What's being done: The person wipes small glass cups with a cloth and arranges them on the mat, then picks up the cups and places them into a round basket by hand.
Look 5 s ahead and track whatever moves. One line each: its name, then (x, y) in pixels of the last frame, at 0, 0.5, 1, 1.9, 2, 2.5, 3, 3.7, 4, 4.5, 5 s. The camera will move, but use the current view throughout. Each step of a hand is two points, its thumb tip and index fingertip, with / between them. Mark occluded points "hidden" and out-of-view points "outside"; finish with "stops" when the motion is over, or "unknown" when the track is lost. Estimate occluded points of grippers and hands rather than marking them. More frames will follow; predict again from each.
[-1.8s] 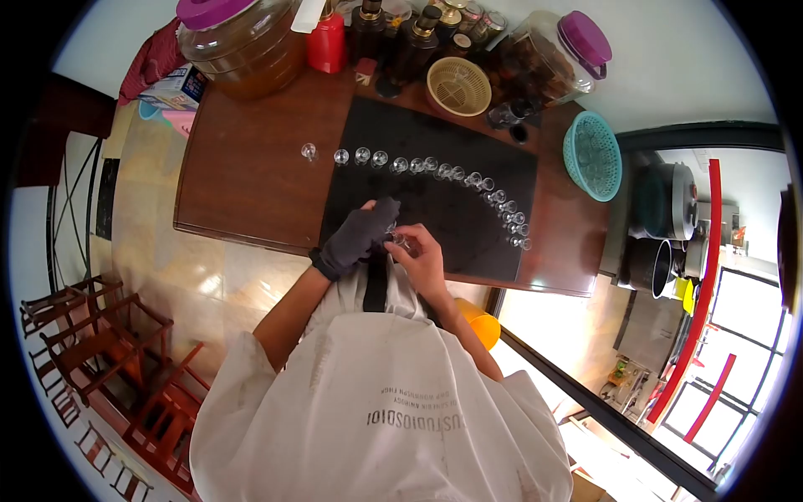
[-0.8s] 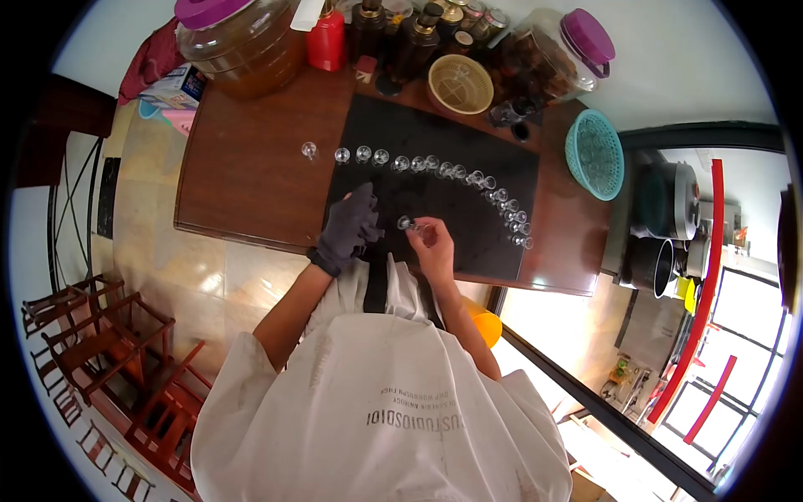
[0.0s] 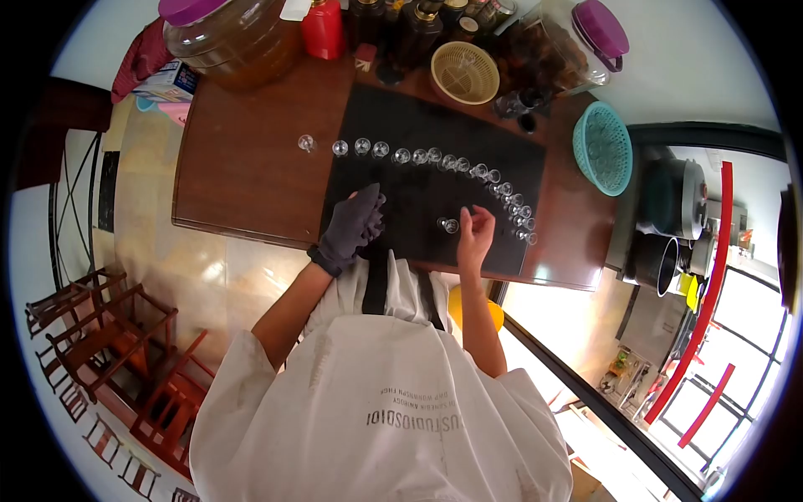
dark gray cloth: (353, 225) (353, 216) (353, 204) (352, 232) (352, 233) (354, 247) (354, 240) stops
small stemmed glass cup: hidden hidden (468, 60) (398, 212) (397, 220) (397, 243) (398, 226) (388, 229) stops
left hand: (374, 197)/(382, 197) (370, 186)/(382, 194) (370, 177)/(384, 183) (380, 207)/(391, 199) (383, 208)/(391, 203) (393, 244)/(394, 232) (386, 230)/(393, 220) (386, 228)/(394, 212) (387, 242)/(400, 221) (388, 231)/(392, 225) (388, 235)/(395, 221)
right hand: (463, 211)/(474, 208) (466, 127)/(477, 115) (445, 69)/(460, 56) (393, 223)/(390, 200) (394, 230)/(391, 207) (400, 237)/(395, 233) (418, 222)/(406, 217) (406, 229)/(401, 223) (409, 226)/(402, 231) (408, 225)/(402, 230) (420, 225)/(403, 240)

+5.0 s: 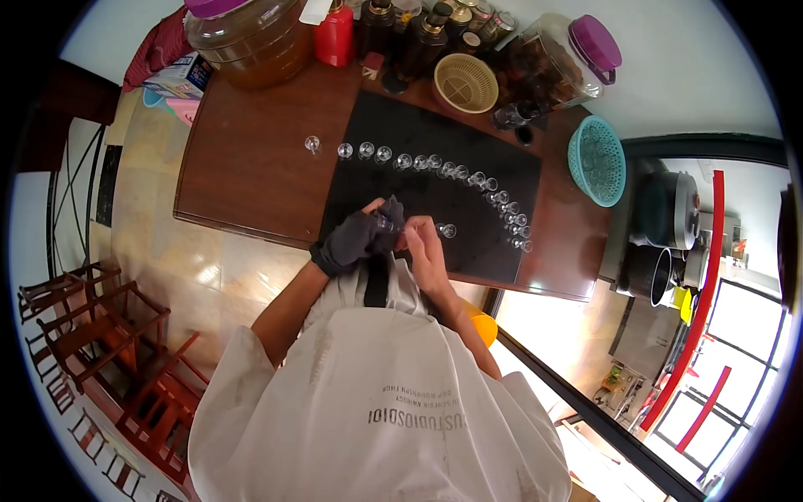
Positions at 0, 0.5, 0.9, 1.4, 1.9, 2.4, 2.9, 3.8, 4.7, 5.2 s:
small stemmed glass cup: (390, 227) (396, 233) (394, 233) (393, 234) (394, 233) (395, 233) (415, 225) (400, 231) (390, 238) (385, 233)
left hand: (389, 233)/(397, 220) (390, 239)/(399, 230) (387, 235)/(396, 231) (391, 239)/(398, 229) (394, 233)/(400, 219) (388, 228)/(389, 204) (388, 211)/(398, 205) (394, 220)/(391, 207) (382, 233)/(386, 202) (383, 244)/(388, 197)
right hand: (421, 223)/(403, 238) (416, 226)/(408, 241) (417, 227)/(407, 240) (416, 230)/(409, 242) (408, 228)/(406, 238) (389, 237)/(399, 227) (402, 230)/(403, 222) (405, 227)/(403, 227) (384, 248)/(389, 231) (394, 248)/(399, 231)

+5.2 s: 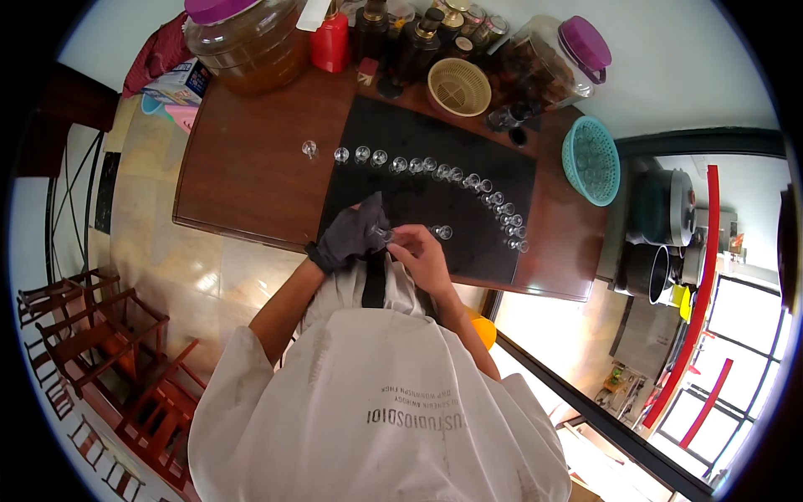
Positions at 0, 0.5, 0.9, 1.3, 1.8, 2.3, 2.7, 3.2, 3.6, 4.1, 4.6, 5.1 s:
dark gray cloth: (351, 232) (369, 219) (376, 223) (377, 221) (376, 221) (375, 218) (376, 220) (370, 221) (351, 224) stops
round tan basket: (458, 88) (458, 88) (458, 88) (458, 88) (458, 88) (459, 92) (453, 111) stops
small stemmed glass cup: (442, 232) (442, 232) (442, 232) (442, 232) (442, 232) (442, 232) (442, 232) (442, 232) (438, 231) (474, 146) (455, 99) hidden
small stemmed glass cup: (381, 235) (461, 215) (478, 147) (452, 84) (449, 76) (445, 97) stops
left hand: (379, 246)/(384, 199) (386, 209)/(385, 191) (388, 219)/(392, 202) (382, 215)/(391, 203) (383, 214)/(390, 203) (382, 212)/(390, 201) (382, 214)/(389, 204) (377, 226)/(378, 207) (347, 227)/(345, 210) (354, 218)/(348, 213) stops
right hand: (391, 249)/(395, 232) (463, 221)/(475, 208) (478, 151)/(488, 140) (447, 85)/(455, 74) (440, 81)/(449, 68) (444, 119)/(447, 111) (441, 146)/(443, 134) (437, 244)/(448, 221) (441, 237)/(444, 219) (474, 149)/(483, 135) (455, 103)/(457, 89) (495, 142)/(499, 129)

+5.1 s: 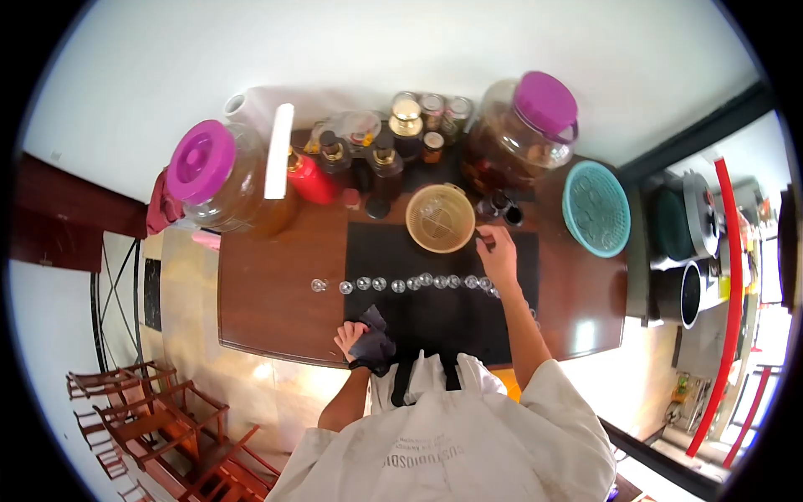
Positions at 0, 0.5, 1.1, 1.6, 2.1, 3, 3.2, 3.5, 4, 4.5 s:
small stemmed glass cup: (532, 326) (533, 327) (524, 266) (441, 203) hidden hidden hidden hidden hidden hidden
small stemmed glass cup: (524, 310) (524, 310) (524, 310) (524, 310) (524, 310) (537, 283) (494, 239) (454, 208) (457, 207) hidden
right hand: (478, 245)/(480, 230) (530, 330)/(541, 317) (522, 269)/(533, 261) (444, 208)/(446, 194) (503, 254)/(506, 249) (538, 292)/(548, 283) (494, 249)/(502, 236) (457, 219)/(461, 206) (454, 215)/(460, 199) (516, 310)/(529, 298)

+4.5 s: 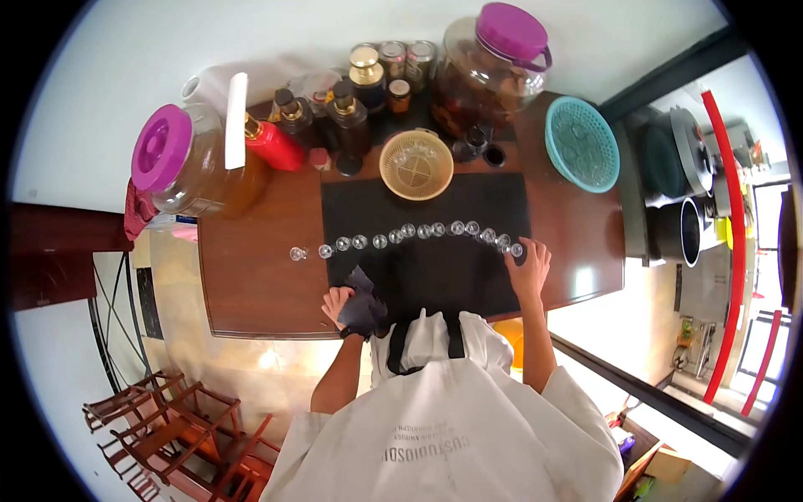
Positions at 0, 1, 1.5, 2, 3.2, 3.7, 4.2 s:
small stemmed glass cup: (514, 250) (456, 171) (426, 173) (414, 170) hidden hidden hidden
small stemmed glass cup: (503, 242) (503, 242) (503, 242) (503, 242) (503, 242) (501, 248) (501, 226)
right hand: (509, 253)/(522, 240) (445, 172)/(452, 165) (415, 175)/(420, 166) (397, 183)/(407, 172) (487, 214)/(493, 201) (506, 254)/(513, 239) (498, 236)/(506, 222)

